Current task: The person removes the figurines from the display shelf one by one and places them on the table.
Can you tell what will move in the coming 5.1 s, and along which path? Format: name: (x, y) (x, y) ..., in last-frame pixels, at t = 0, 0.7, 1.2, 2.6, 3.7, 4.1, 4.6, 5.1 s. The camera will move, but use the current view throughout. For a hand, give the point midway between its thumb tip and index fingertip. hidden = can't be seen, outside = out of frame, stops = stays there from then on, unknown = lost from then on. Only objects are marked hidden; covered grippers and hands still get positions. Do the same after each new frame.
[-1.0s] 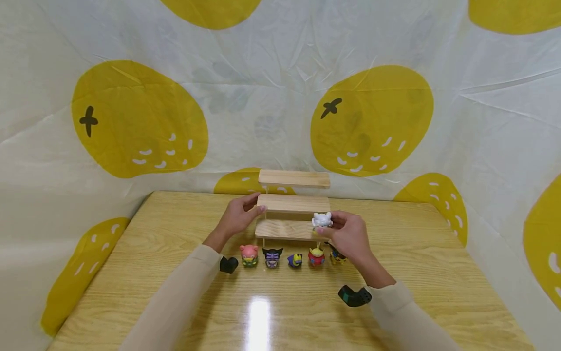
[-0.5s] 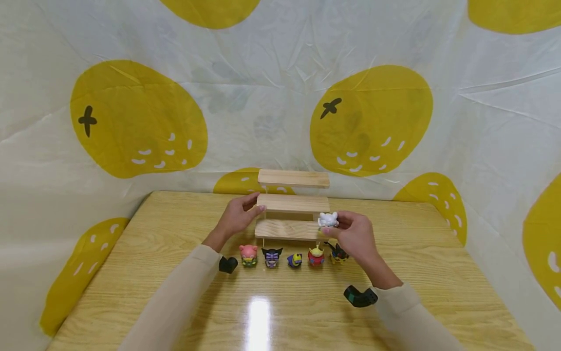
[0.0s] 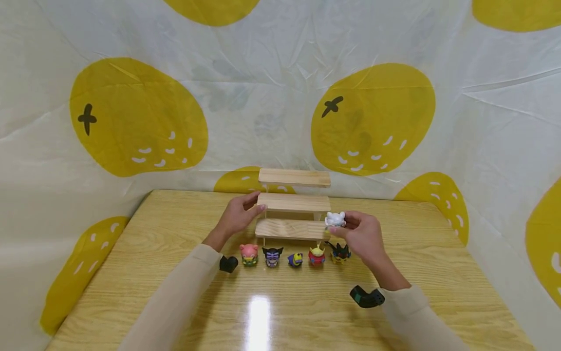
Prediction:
white figurine: (335, 219) (346, 220) (354, 223) (366, 238) (363, 245) stops
right hand: (340, 223) (350, 223) (358, 226) (372, 242) (369, 248) stops

